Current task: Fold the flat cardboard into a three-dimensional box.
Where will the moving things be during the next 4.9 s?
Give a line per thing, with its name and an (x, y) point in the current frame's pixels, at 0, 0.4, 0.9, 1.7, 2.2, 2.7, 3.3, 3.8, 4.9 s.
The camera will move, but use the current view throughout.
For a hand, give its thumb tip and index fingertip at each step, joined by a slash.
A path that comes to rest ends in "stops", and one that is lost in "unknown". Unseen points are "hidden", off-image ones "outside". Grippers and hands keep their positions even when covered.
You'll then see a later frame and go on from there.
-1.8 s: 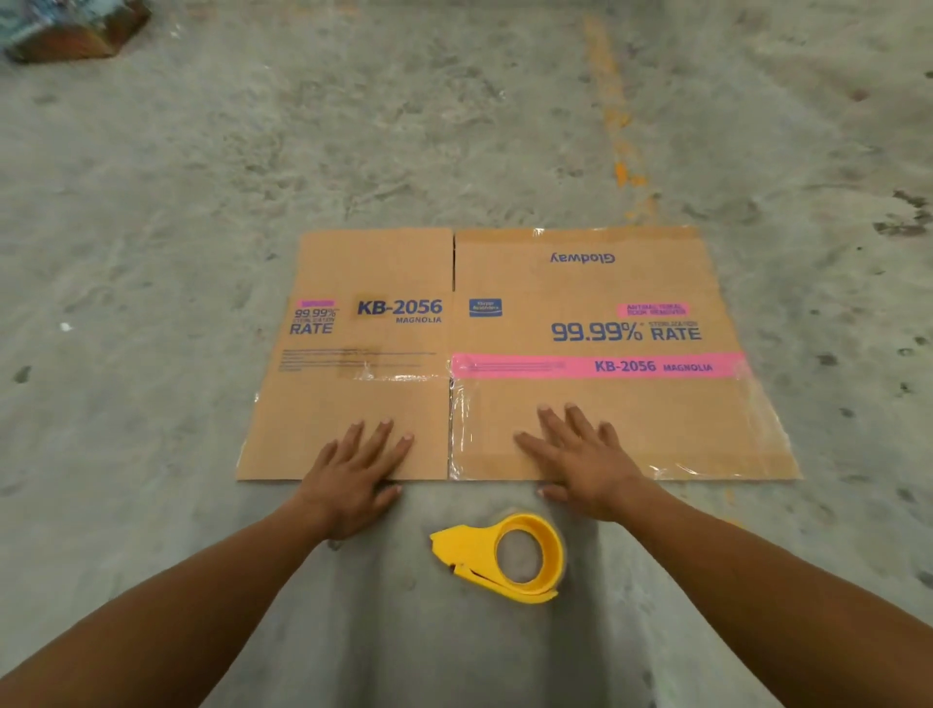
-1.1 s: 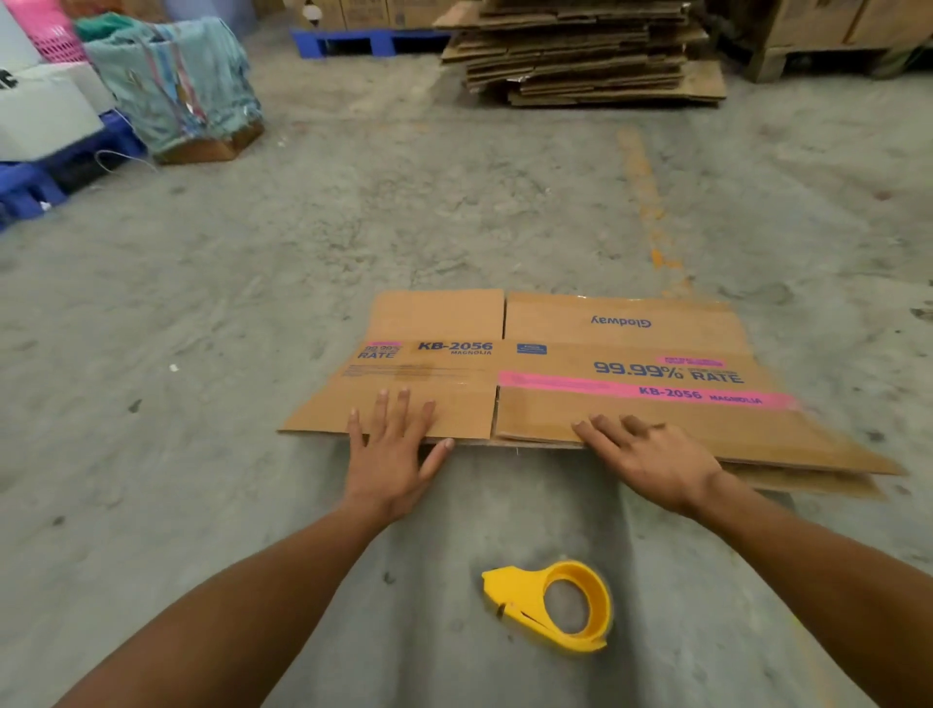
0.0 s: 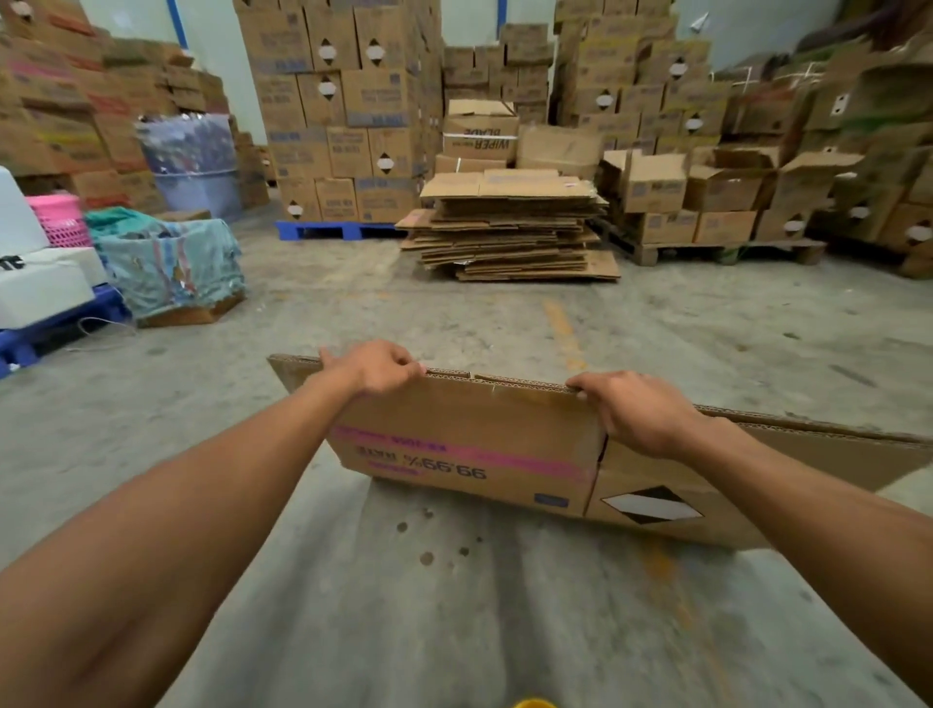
brown cardboard box with pink stripe: (547, 455) (550, 448) (535, 418) (521, 397) (511, 458) (507, 465) (506, 468) (511, 460) (524, 461)
left hand: (423, 360)/(419, 375) (436, 338)/(425, 360) (444, 304)/(434, 323) (362, 279)/(348, 297) (353, 325)/(351, 310) (366, 341)/(360, 307) (353, 335)/(334, 309) (374, 395)/(343, 349) (333, 373)/(364, 324)
right hand: (587, 393)/(564, 378) (577, 384)/(568, 381) (615, 361)/(639, 310) (696, 324)/(683, 256) (675, 352)/(670, 302) (672, 368)/(684, 306) (652, 375)/(689, 326) (642, 381)/(658, 364) (528, 331)/(536, 306)

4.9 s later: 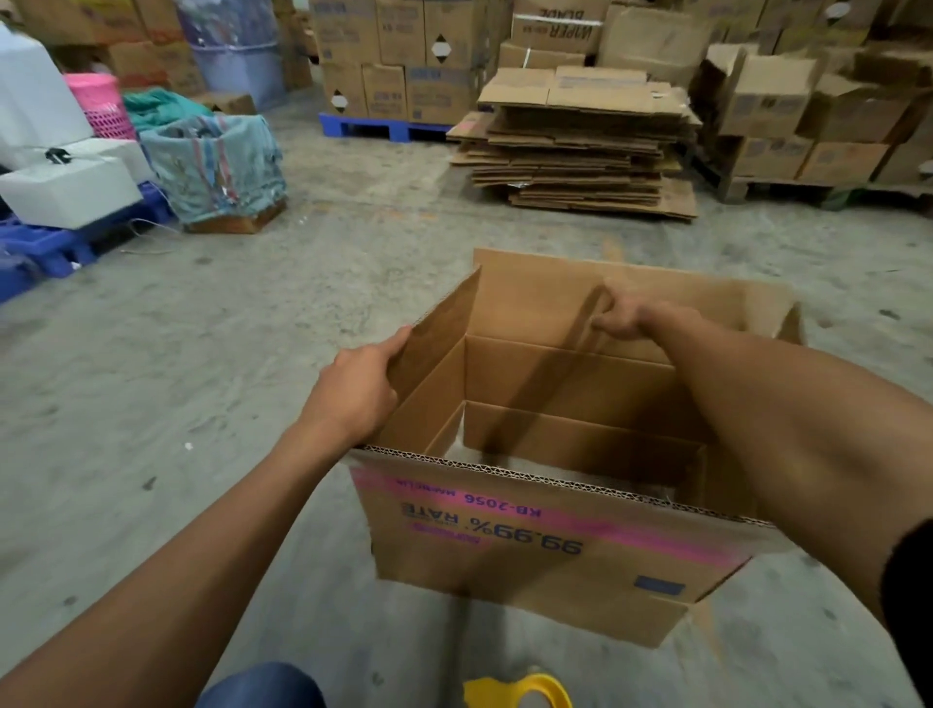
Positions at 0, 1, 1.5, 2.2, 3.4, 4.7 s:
brown cardboard box with pink stripe: (561, 453) (572, 457) (569, 471) (583, 476) (571, 488) (534, 544)
left hand: (371, 374)/(407, 316) (525, 428)/(509, 392) (452, 472)/(494, 425) (479, 467)/(502, 422) (493, 408)/(491, 380) (442, 476)/(420, 426)
right hand: (588, 322)/(602, 289) (683, 359)/(715, 326) (646, 487)/(621, 436) (668, 331)/(681, 287) (625, 461)/(626, 432) (628, 479)/(644, 448)

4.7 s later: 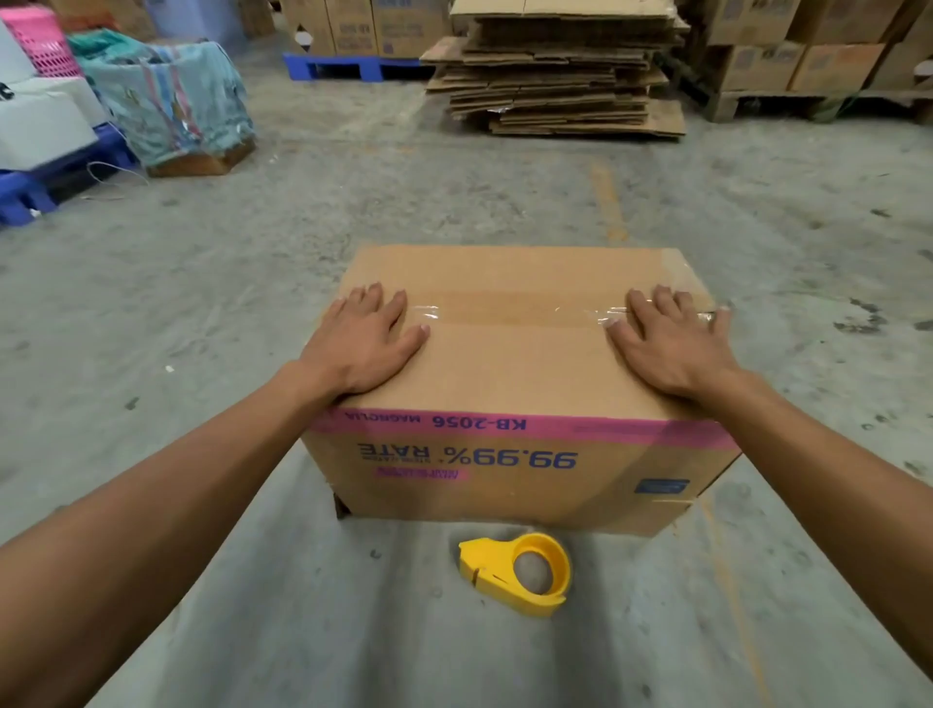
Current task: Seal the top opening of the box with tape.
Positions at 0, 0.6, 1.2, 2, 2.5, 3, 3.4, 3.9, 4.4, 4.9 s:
yellow tape dispenser: (518, 571) (502, 571) (506, 561) (488, 294) (521, 282) (544, 277) (557, 275) (518, 282) (516, 242) (484, 254)
left hand: (422, 325)/(399, 290) (421, 321)/(397, 289) (419, 320)/(398, 286) (421, 323)/(401, 308) (422, 277)/(428, 284) (474, 267)/(477, 268) (498, 260)/(495, 264) (390, 252)/(384, 260) (307, 234)/(302, 229) (278, 257)/(280, 255)
right hand: (616, 318)/(632, 297) (513, 606)/(483, 542) (503, 585)/(479, 527) (464, 250)/(431, 232) (495, 239)/(475, 227) (532, 233)/(510, 216) (551, 225)/(524, 214) (499, 247)/(467, 234) (475, 216)/(442, 201) (437, 234)/(422, 226)

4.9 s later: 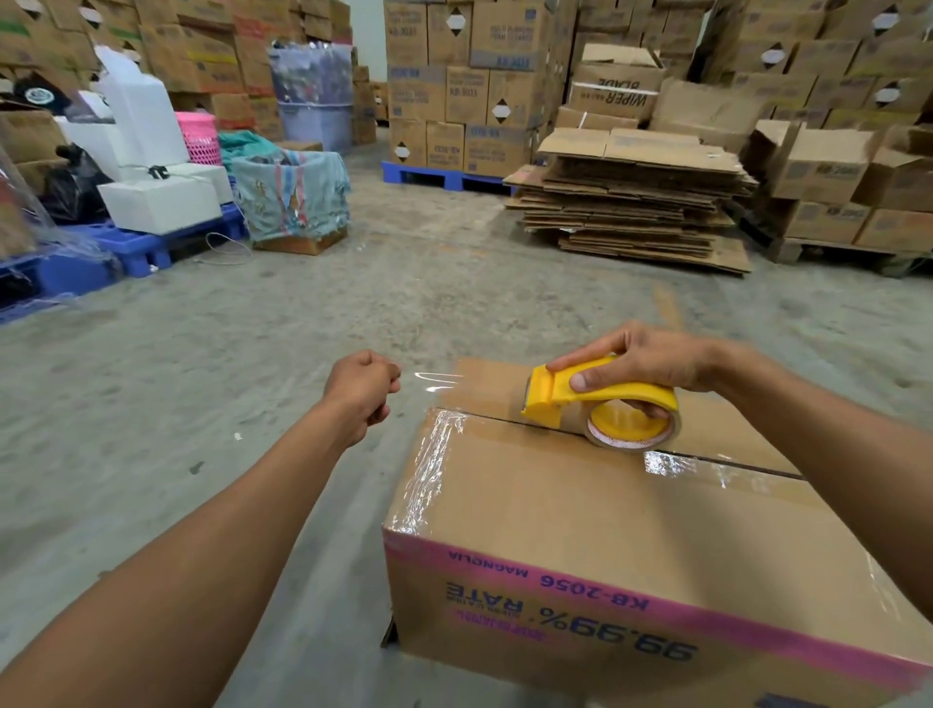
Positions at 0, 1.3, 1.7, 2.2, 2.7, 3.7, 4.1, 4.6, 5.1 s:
yellow tape dispenser: (605, 403) (623, 430) (621, 428) (621, 431) (701, 442) (836, 475) (833, 477) outside outside
left hand: (393, 369)/(397, 368) (429, 427)/(431, 433) (419, 407)/(434, 420) (525, 446)/(512, 404) (526, 450)/(513, 404) (601, 467)/(603, 421) (722, 497)/(711, 441) (729, 501)/(718, 447) (847, 531)/(805, 466)
right hand: (572, 385)/(550, 369) (584, 416)/(563, 400) (581, 419)/(563, 400) (590, 426)/(557, 405) (681, 439)/(626, 416) (815, 469)/(750, 444) (804, 473)/(748, 450) outside/(853, 471) outside/(866, 475)

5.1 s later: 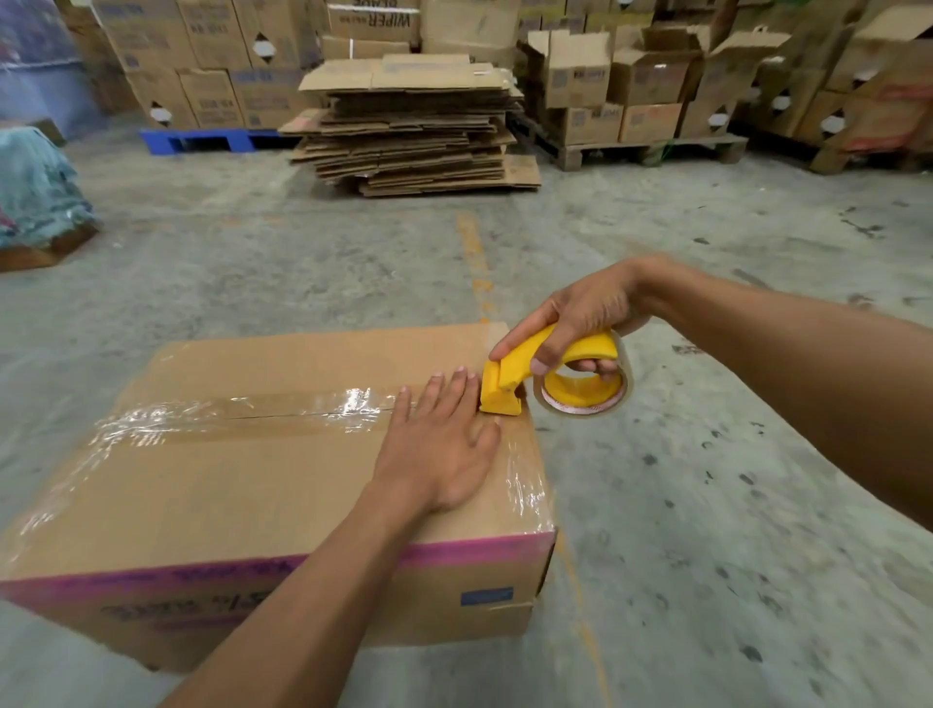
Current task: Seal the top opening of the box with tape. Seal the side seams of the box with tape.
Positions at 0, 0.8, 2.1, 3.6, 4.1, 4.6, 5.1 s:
yellow tape dispenser: (557, 371) (604, 374) (631, 384) (625, 467) (665, 488) (603, 426) (529, 391)
left hand: (492, 415)/(471, 365) (518, 421)/(480, 366) (542, 406)/(540, 410) (523, 430)/(537, 447) (475, 362)/(476, 376) (523, 309)/(523, 322) (514, 309)/(512, 317)
right hand: (538, 374)/(495, 361) (578, 402)/(539, 383) (610, 354)/(598, 331) (621, 422)/(579, 389) (659, 446)/(611, 400) (575, 376)/(575, 349) (506, 333)/(526, 315)

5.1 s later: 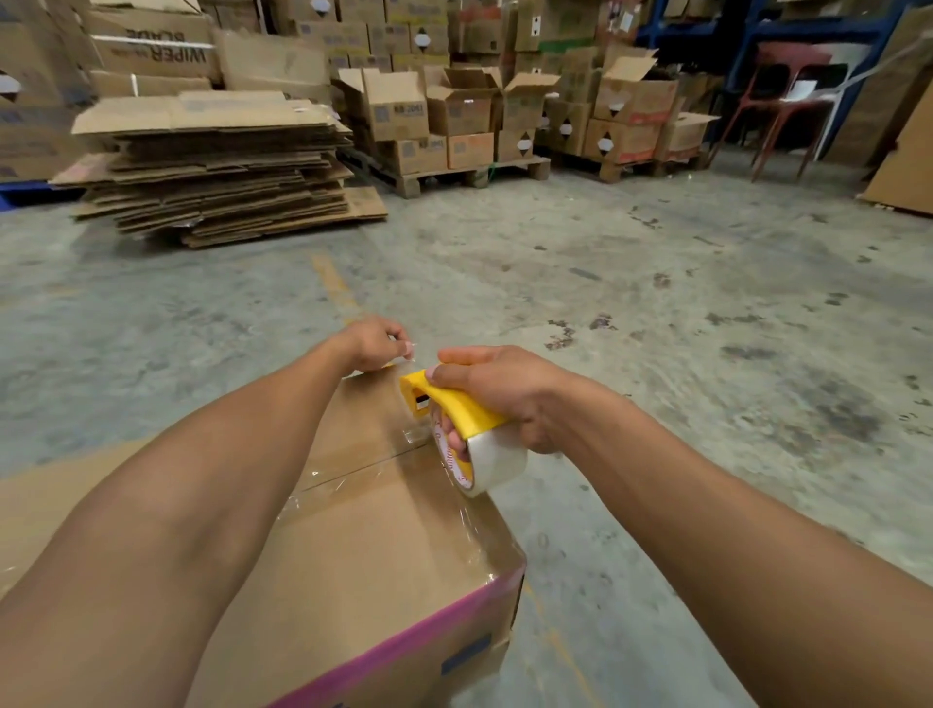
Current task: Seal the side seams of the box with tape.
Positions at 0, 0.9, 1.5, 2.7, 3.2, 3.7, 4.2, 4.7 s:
yellow tape dispenser: (461, 429) (452, 437) (450, 439) (499, 565) (550, 652) (545, 663) outside outside
left hand: (413, 347)/(413, 355) (406, 354)/(406, 364) (407, 361)/(422, 360) (473, 453)/(498, 427) (465, 456)/(492, 430) (504, 508)/(526, 483) (503, 510)/(521, 499) (498, 503)/(522, 473)
right hand: (426, 378)/(436, 354) (417, 389)/(431, 365) (412, 392)/(423, 372) (466, 507)/(474, 464) (516, 599)/(516, 529) (516, 609)/(510, 539) (513, 650)/(513, 594) (550, 703)/outside

